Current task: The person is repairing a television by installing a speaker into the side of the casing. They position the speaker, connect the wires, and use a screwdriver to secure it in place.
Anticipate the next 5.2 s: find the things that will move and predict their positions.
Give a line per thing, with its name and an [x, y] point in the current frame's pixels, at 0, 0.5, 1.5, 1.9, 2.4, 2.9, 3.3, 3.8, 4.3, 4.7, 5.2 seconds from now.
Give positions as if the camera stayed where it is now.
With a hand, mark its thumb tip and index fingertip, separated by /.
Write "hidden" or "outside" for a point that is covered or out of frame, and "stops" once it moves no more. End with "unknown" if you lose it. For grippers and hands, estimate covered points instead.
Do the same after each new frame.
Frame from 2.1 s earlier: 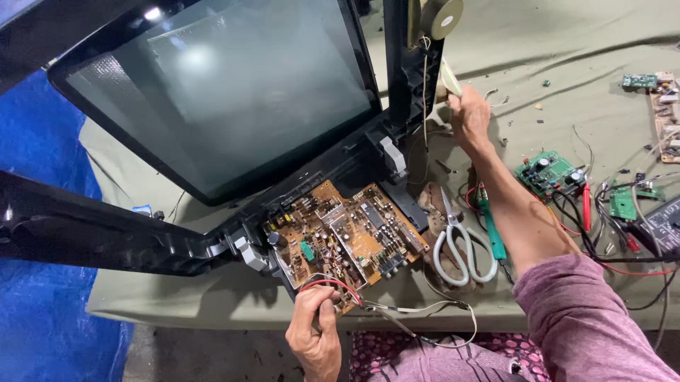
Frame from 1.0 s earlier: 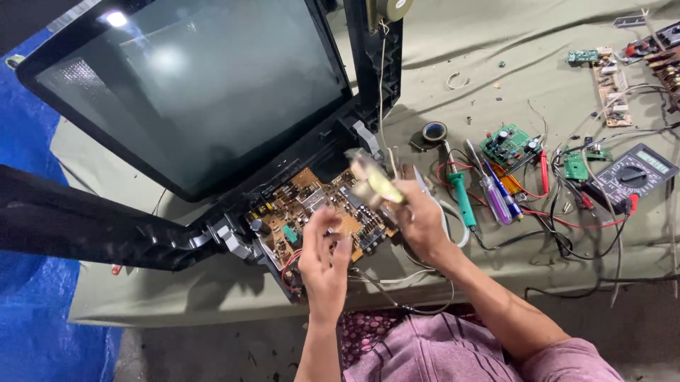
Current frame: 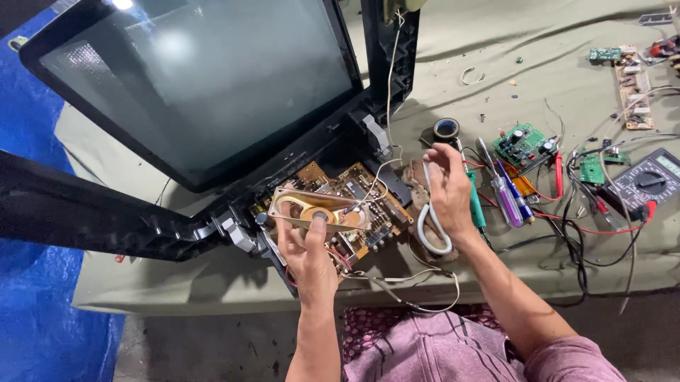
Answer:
oval metal speaker with wire: [319, 212] [315, 220] [312, 229] [312, 232] [365, 218] [382, 218] [389, 202] [487, 126] [490, 119] [461, 103] [447, 104]
left hand: [322, 224]/[287, 204] [313, 227]/[282, 200] [312, 237]/[280, 199] [309, 239]/[277, 203] [385, 228]/[354, 191] [400, 228]/[359, 185] [386, 233]/[351, 185] [428, 250]/[414, 226] [402, 221]/[404, 220] [403, 217]/[401, 220] [400, 220]/[400, 225]
right hand: [432, 165]/[434, 146] [402, 181]/[397, 162] [430, 182]/[433, 171] [428, 185]/[430, 159] [417, 243]/[405, 198] [403, 242]/[396, 211] [400, 236]/[394, 198] [484, 164]/[478, 150] [489, 163]/[477, 139] [466, 138]/[446, 109] [453, 137]/[440, 121]

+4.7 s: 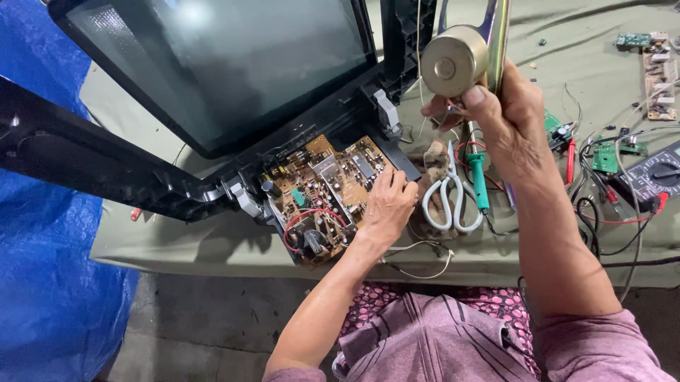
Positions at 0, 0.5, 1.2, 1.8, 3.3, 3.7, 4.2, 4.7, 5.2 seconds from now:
oval metal speaker with wire: [465, 53] [453, 58] [466, 43] [481, 53] [608, 56] [590, 58] [623, 45] [491, 52] [360, 190]
left hand: [407, 190]/[404, 192] [404, 193]/[403, 197] [422, 153]/[417, 162] [416, 161]/[421, 166] [434, 186]/[441, 196] [437, 153]/[445, 160] [438, 149]/[453, 155] [449, 334]/[461, 338] [324, 281]/[319, 239]
right hand: [466, 87]/[451, 63] [456, 91]/[445, 79] [472, 78]/[448, 59] [487, 92]/[467, 65] outside/[620, 67] [644, 52]/[578, 32] [659, 69]/[586, 42] [512, 91]/[461, 74] [377, 221]/[351, 196]

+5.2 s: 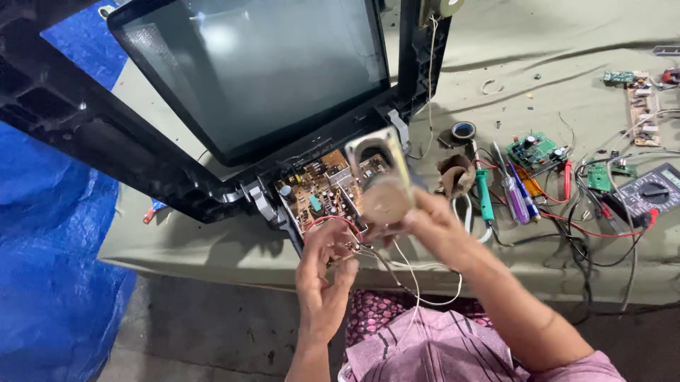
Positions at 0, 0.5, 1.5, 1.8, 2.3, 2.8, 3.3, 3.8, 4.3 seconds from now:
oval metal speaker with wire: [382, 186] [313, 265] [214, 284] [176, 305] [150, 277] [151, 259] [170, 286] [132, 201] [115, 164]
left hand: [352, 261]/[345, 226] [334, 286]/[298, 250] [235, 289]/[212, 267] [204, 309]/[171, 305] [184, 276]/[156, 284] [189, 252]/[142, 266] [201, 278]/[156, 291] [167, 202]/[117, 214] [144, 161]/[100, 171]
right hand: [398, 214]/[373, 191] [337, 293]/[320, 249] [349, 294]/[329, 282] [340, 317]/[320, 308] [335, 316]/[311, 303] [365, 283]/[341, 273] [368, 268]/[347, 261] [318, 253]/[294, 245] [261, 216]/[241, 213]

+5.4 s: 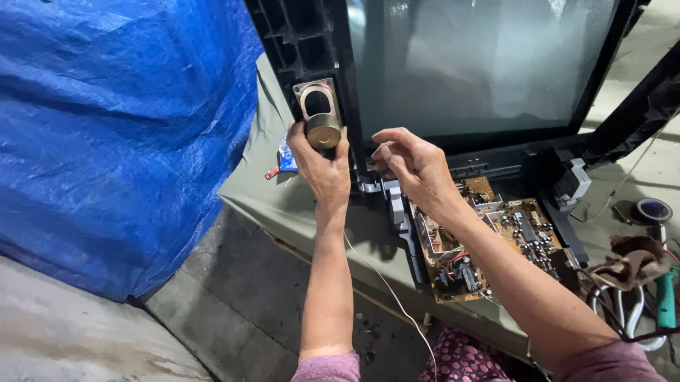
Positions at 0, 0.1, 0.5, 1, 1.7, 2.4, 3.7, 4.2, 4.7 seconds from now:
oval metal speaker with wire: [321, 119] [321, 119] [318, 119] [319, 118] [318, 116] [306, 118] [334, 123] [352, 120] [347, 125]
left hand: [347, 126]/[303, 121] [345, 126]/[302, 120] [346, 128]/[297, 123] [338, 134]/[288, 116] [327, 141]/[295, 110] [315, 148]/[290, 130] [346, 149]/[332, 126] [358, 145]/[346, 128] [355, 147]/[341, 127]
right hand: [384, 150]/[374, 141] [386, 162]/[376, 149] [375, 146]/[388, 106] [329, 137]/[357, 88] [334, 139]/[362, 86] outside outside outside [641, 225]/[669, 204]

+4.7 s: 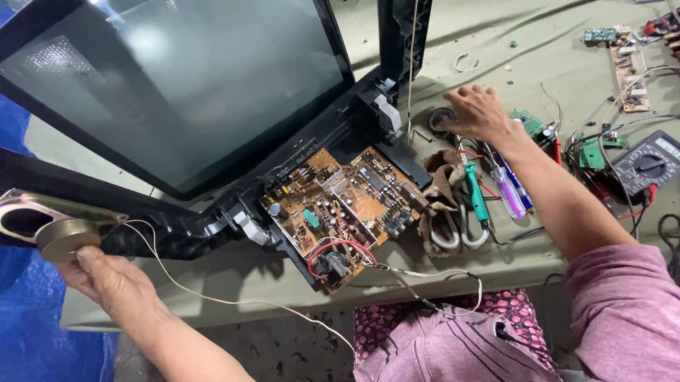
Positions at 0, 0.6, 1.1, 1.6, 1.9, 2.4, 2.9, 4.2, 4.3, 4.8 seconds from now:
roll of black tape: [441, 120] [447, 88] [439, 105] stops
green soldering iron: [475, 191] [475, 191] [475, 191] [490, 171] [500, 186] [476, 206] stops
green circuit board with capacitors: [533, 127] [533, 127] [533, 127] [533, 127] [533, 127] [515, 132] [536, 130] [558, 140] stops
small screw: [477, 106] [477, 106] [477, 106] [477, 106] [477, 106] [477, 106] [477, 106] [477, 106] [477, 106] [421, 122]
left hand: [87, 248]/[58, 233] [86, 251]/[49, 237] [89, 257]/[45, 221] [93, 261]/[55, 239] [91, 257]/[62, 230] [88, 261]/[53, 230] [90, 258]/[56, 232] [83, 254]/[49, 236] [83, 255]/[47, 232] [83, 254]/[51, 229]
right hand: [438, 130]/[449, 101] [444, 100]/[446, 81] [500, 147]/[495, 158] [494, 186]/[498, 180] [508, 205]/[515, 192] [522, 129]/[534, 118] [540, 117]/[550, 124] [487, 122]/[496, 128] [476, 123]/[484, 130] [479, 114]/[467, 118]

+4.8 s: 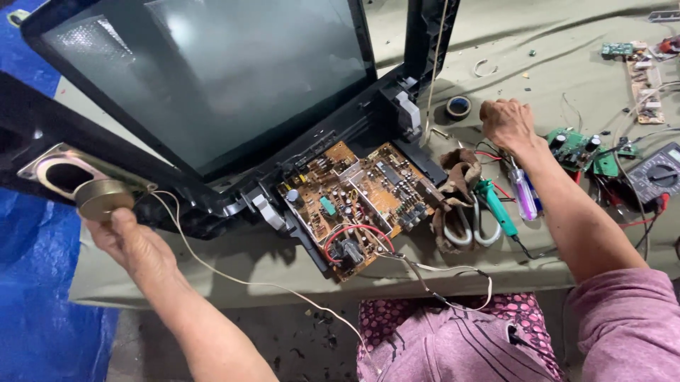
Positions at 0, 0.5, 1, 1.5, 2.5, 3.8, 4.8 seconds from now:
oval metal speaker with wire: [90, 188] [110, 178] [112, 176] [99, 196] [95, 195] stops
small screw: [444, 120] [356, 136] [195, 166] [76, 174] [69, 166] [52, 169] [42, 170]
left hand: [123, 212]/[94, 186] [141, 209]/[100, 204] [132, 206]/[99, 197] [124, 211]/[70, 200] [120, 218]/[73, 206] [105, 222]/[62, 208] [110, 222]/[66, 206]
right hand: [499, 117]/[486, 121] [453, 120]/[453, 111] [209, 172]/[199, 167] [88, 178]/[82, 171] [79, 170]/[76, 162] [62, 173]/[57, 167] [50, 174]/[57, 176]

